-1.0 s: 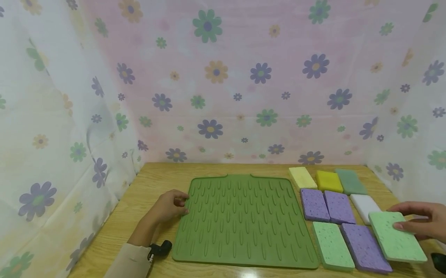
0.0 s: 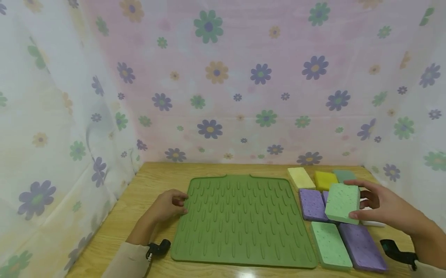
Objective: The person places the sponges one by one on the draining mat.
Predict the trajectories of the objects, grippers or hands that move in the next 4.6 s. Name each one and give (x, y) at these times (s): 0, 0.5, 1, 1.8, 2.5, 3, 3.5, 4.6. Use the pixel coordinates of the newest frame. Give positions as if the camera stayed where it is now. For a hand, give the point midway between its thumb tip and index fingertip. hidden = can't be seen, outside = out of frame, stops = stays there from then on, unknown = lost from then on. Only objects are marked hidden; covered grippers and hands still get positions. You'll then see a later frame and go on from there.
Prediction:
light green sponge: (343, 203) (325, 198) (303, 193) (282, 187) (260, 185) (247, 185) (233, 187) (205, 189)
right hand: (352, 196) (336, 195) (311, 188) (292, 184) (269, 183) (256, 184) (242, 185) (213, 187)

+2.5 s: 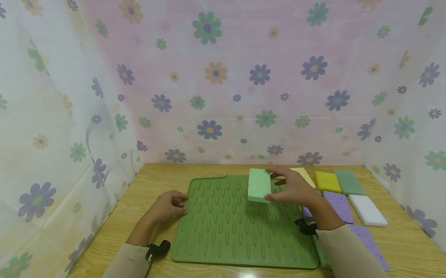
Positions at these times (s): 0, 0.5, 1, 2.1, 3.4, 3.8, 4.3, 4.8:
light green sponge: (259, 185) (247, 185) (233, 187) (205, 189) (198, 189) stops
right hand: (269, 183) (256, 185) (242, 186) (213, 187) (205, 189) (204, 189) (205, 190) (211, 192)

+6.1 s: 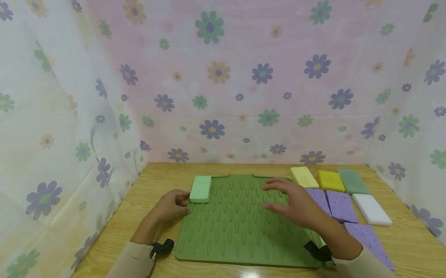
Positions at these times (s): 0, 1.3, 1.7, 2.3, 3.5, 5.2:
purple sponge: (369, 246) (369, 246) (369, 246) (368, 247) (365, 238) (344, 209)
right hand: (268, 200) (338, 208) (358, 218) (366, 226) (364, 221) (357, 207)

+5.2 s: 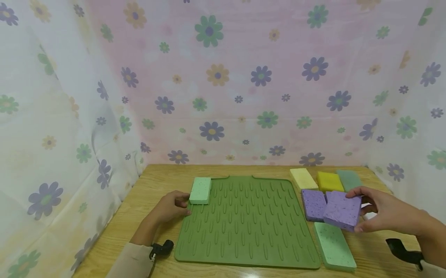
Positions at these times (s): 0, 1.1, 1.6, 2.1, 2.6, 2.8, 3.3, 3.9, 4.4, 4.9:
purple sponge: (343, 210) (314, 201) (294, 197) (278, 193) (264, 189) (259, 188) (248, 187) (232, 184) (225, 184) (223, 189)
right hand: (356, 207) (325, 203) (303, 198) (287, 194) (272, 191) (268, 189) (256, 187) (241, 184) (233, 186) (230, 190)

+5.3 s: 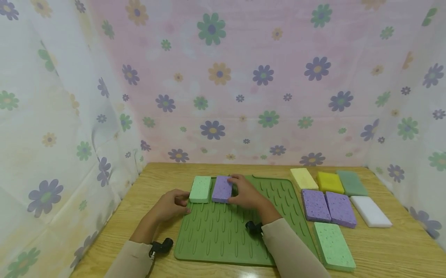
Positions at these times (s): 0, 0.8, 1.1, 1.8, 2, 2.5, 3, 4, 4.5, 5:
right hand: (231, 189) (230, 190) (230, 190) (230, 190) (230, 189) (231, 190) (233, 191) (259, 199) (278, 207) (291, 209)

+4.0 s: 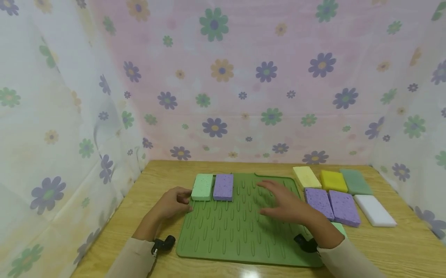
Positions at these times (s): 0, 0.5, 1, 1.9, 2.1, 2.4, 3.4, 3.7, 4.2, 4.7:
light green sponge: (339, 230) (339, 230) (339, 230) (339, 230) (339, 230) (338, 245) (336, 239) (333, 237) (332, 237) (325, 225)
right hand: (261, 198) (281, 205) (294, 208) (336, 223) (338, 226) (341, 231) (339, 223) (336, 223) (335, 223) (332, 219)

